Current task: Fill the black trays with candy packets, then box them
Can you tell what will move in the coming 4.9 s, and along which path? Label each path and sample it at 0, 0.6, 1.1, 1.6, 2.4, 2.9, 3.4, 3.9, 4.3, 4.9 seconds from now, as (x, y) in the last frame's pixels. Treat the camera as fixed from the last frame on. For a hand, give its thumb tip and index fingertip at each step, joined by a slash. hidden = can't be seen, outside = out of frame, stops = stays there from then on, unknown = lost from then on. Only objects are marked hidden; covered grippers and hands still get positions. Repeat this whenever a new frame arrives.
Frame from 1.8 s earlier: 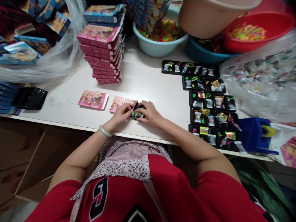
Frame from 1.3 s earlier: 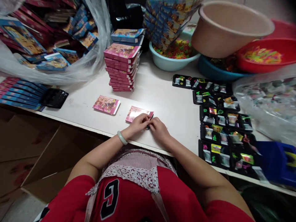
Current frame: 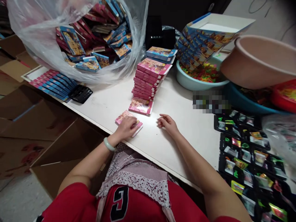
pink cartoon box: (129, 123) (132, 125) (132, 125) (126, 122) (128, 121) (131, 122) (139, 126) (141, 127) stops
black candy tray: (203, 102) (203, 102) (203, 102) (203, 102) (193, 113) (181, 119) (160, 137) (152, 134) (154, 134) (156, 136)
left hand: (138, 126)/(137, 124) (141, 100)/(138, 101) (144, 95)/(141, 98) (144, 120)/(142, 116) (138, 131)/(133, 130) (140, 133)/(137, 135) (146, 130)/(141, 131) (153, 134)/(146, 134) (154, 133)/(147, 134) (154, 134)/(149, 135)
right hand: (158, 118)/(159, 115) (157, 122)/(156, 119) (157, 121)/(156, 119) (159, 118)/(157, 116) (190, 120)/(186, 116) (178, 126)/(179, 117) (161, 148)/(155, 139) (151, 143)/(148, 134) (151, 144)/(147, 138) (157, 141)/(155, 130)

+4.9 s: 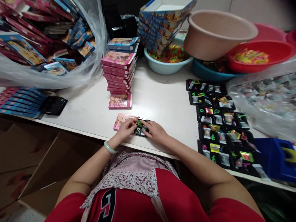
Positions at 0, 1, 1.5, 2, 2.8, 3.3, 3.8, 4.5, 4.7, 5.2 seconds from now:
pink cartoon box: (125, 122) (132, 124) (132, 125) (120, 102) stops
bunch of pink boxes: hidden hidden hidden hidden hidden hidden (12, 46) (28, 59) (72, 88) (80, 113)
left hand: (137, 126)/(133, 128) (144, 128)/(140, 131) (142, 129)/(140, 132) (132, 107)/(131, 105) (27, 75)/(10, 69) unknown
right hand: (143, 131)/(138, 122) (144, 131)/(144, 129) (142, 132)/(140, 128) (129, 108)/(130, 104) (103, 114)/(103, 118) (69, 87)/(59, 79) (79, 97)/(79, 100) (62, 89)/(68, 73) (71, 89)/(85, 83) (93, 111)/(100, 112)

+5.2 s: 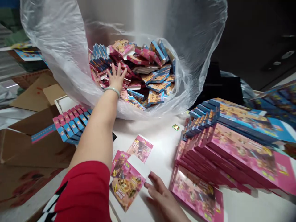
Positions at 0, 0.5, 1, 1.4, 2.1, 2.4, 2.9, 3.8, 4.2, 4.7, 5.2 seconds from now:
bunch of pink boxes: hidden (112, 77) (122, 73) (135, 98) (148, 182) (154, 193) stops
pink cartoon box: hidden hidden hidden hidden outside (112, 201) outside outside outside outside outside
pink cartoon box: hidden hidden hidden hidden hidden (174, 212) outside outside stops
left hand: (128, 83)/(126, 69) (121, 85)/(123, 70) (122, 86)/(122, 76) (122, 126)/(137, 114) (158, 195)/(142, 161) (80, 208)/(70, 199) outside outside outside outside unknown
right hand: (148, 187)/(147, 173) (150, 195)/(145, 181) (148, 196)/(142, 185) (145, 196)/(145, 175) outside/(176, 210) outside/(177, 216) outside unknown

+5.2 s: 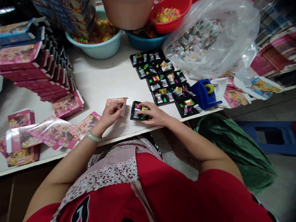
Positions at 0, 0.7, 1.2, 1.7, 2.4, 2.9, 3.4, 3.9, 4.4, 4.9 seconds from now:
black candy tray: (141, 111) (134, 109) (133, 111) (136, 113) hidden hidden hidden hidden hidden hidden
pink cartoon box: (116, 107) (116, 106) (116, 106) (117, 107) (93, 105) (55, 108) (51, 108) (56, 107) (58, 103) (58, 103)
pink cartoon box: (87, 126) (87, 126) (87, 126) (87, 126) (87, 126) (87, 126) (89, 132) (89, 135) (93, 130) (108, 112)
left hand: (122, 109)/(120, 114) (124, 111)/(120, 113) (126, 111)/(122, 113) (128, 112)/(126, 115) (114, 110)/(115, 113) (71, 118)/(67, 107) (63, 112)/(69, 109) (69, 113)/(69, 104) (102, 137)/(102, 119) (112, 121)/(120, 110)
right hand: (142, 121)/(135, 114) (135, 118)/(129, 111) (131, 117)/(126, 111) (139, 116)/(136, 115) (112, 110)/(109, 108) (90, 109)/(87, 106) (104, 122)/(101, 112) (104, 122)/(101, 115) (126, 113)/(122, 111) (160, 107)/(154, 104)

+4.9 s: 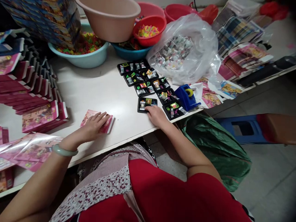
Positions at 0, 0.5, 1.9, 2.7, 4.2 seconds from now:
black candy tray: (148, 105) (145, 105) (119, 119) hidden hidden
black candy tray: (144, 89) (144, 89) (144, 89) (144, 89) (140, 96)
pink cartoon box: (97, 121) (97, 120) (98, 118) (73, 119) (30, 115)
pink cartoon box: hidden (50, 148) (50, 148) (50, 148) (96, 121)
left hand: (102, 130)/(111, 118) (109, 128)/(110, 129) (113, 118)/(110, 122) (96, 122)/(98, 126) (109, 131)/(110, 132)
right hand: (149, 112)/(144, 109) (143, 113)/(139, 106) (118, 128)/(113, 122) (101, 122)/(102, 120) (141, 103)/(136, 101)

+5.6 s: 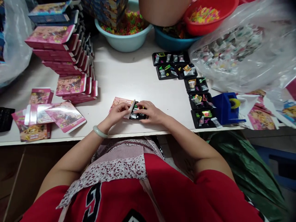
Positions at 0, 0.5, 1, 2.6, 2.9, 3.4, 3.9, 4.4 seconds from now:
black candy tray: (167, 72) (167, 72) (167, 72) (167, 72) (167, 72) (167, 72) (163, 72) (146, 94)
pink cartoon box: (122, 107) (122, 105) (127, 107) (126, 111) (111, 111) (66, 86) (66, 82) (66, 82)
pink cartoon box: (66, 117) (66, 117) (66, 117) (66, 117) (66, 117) (66, 117) (68, 117) (81, 114)
left hand: (131, 111)/(126, 113) (133, 109)/(131, 111) (138, 112)/(136, 114) (136, 112)/(135, 114) (124, 115)/(123, 119) (80, 89)/(79, 89) (79, 129)/(80, 124) (97, 121)/(90, 115)
right hand: (140, 119)/(132, 114) (139, 116)/(136, 112) (140, 117)/(138, 116) (138, 116)/(137, 111) (128, 118)/(123, 115) (90, 95)/(86, 92) (170, 77)/(165, 72) (152, 96)/(148, 90)

